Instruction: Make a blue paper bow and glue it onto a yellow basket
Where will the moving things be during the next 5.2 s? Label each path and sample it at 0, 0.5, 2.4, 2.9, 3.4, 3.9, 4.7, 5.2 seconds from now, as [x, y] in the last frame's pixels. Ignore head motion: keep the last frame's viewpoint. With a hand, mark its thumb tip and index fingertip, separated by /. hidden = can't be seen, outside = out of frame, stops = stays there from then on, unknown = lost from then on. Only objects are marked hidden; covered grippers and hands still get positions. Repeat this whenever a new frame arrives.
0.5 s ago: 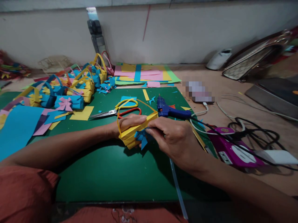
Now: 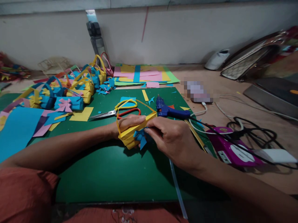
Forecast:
blue paper bow: [141, 136] [141, 132] [137, 128] [137, 128] [135, 128] [137, 129] [138, 134] [140, 137]
left hand: [145, 116]/[143, 133] [140, 113]/[146, 126] [138, 109]/[149, 124] [140, 111]/[149, 126] [139, 110]/[149, 124] [140, 109]/[150, 126] [139, 115]/[146, 128] [140, 110]/[151, 127]
right hand: [147, 127]/[148, 130] [148, 125]/[150, 128] [145, 128]/[146, 129] [145, 129]/[144, 130] [137, 145]/[137, 138] [157, 128]/[147, 124] [151, 112]/[152, 100] [151, 116]/[153, 102]

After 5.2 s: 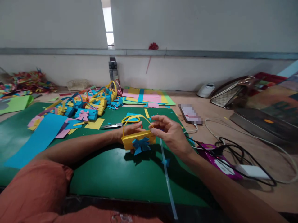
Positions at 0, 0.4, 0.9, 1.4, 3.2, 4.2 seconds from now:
yellow paper basket: [139, 139] [147, 123] [143, 125] [150, 99] [158, 90] [157, 89]
blue paper bow: [141, 144] [146, 125] [143, 127] [149, 101] [157, 91] [157, 91]
left hand: [142, 124]/[150, 138] [131, 114]/[141, 128] [132, 115]/[137, 123] [131, 117]/[137, 120] [137, 122]/[141, 125] [138, 124]/[141, 126]
right hand: [150, 128]/[152, 119] [160, 117]/[164, 110] [155, 117]/[157, 112] [158, 87]/[159, 88] [159, 91]/[160, 90] [159, 103]/[159, 100]

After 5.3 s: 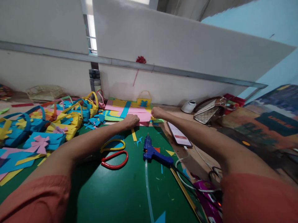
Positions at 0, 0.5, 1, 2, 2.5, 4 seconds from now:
pink paper sheet: [141, 116] [141, 116] [141, 114] [139, 103] [134, 145] [127, 184]

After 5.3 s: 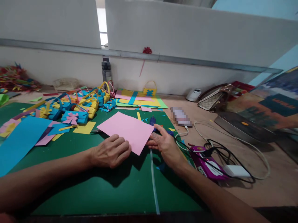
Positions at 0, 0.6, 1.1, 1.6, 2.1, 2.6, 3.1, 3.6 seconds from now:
pink paper sheet: [127, 131] [135, 134] [122, 128] [125, 121] [128, 125] stops
left hand: [128, 151]/[131, 150] [128, 148]/[132, 145] [125, 139]/[125, 140] [129, 132]/[129, 133] [142, 119]/[141, 120] [152, 114]/[151, 111] unknown
right hand: [151, 131]/[152, 124] [151, 136]/[152, 124] [151, 143]/[148, 129] [168, 112]/[168, 113] [165, 107]/[164, 104] [160, 108]/[159, 105] [159, 104]/[159, 101] [158, 104]/[158, 101]

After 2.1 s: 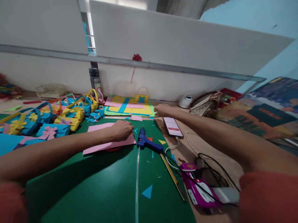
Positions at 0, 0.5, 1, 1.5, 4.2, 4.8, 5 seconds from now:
blue paper sheet: hidden hidden hidden hidden [147, 114] [148, 111] [148, 106]
left hand: [129, 130]/[128, 131] [141, 122]/[141, 119] unknown
right hand: [155, 115]/[154, 112] [150, 115]/[150, 112] [150, 111]/[149, 108] [148, 111]/[148, 108] [148, 112]/[148, 109] [157, 104]/[155, 105] [161, 99]/[157, 100]

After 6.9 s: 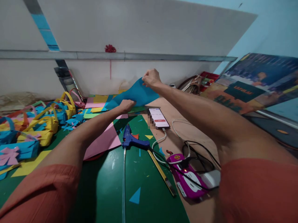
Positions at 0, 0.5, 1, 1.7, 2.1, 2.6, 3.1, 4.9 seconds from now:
blue paper sheet: [136, 96] [136, 96] [137, 93] [136, 94] [135, 91] [70, 182] [78, 162] [70, 161]
left hand: [133, 109]/[133, 105] [131, 112]/[131, 108] [128, 108]/[127, 104] unknown
right hand: [139, 78]/[141, 78] [145, 76]/[144, 80] [147, 74]/[145, 78] [153, 73]/[152, 75] [154, 61]/[154, 60] outside outside [135, 142]/[136, 134]

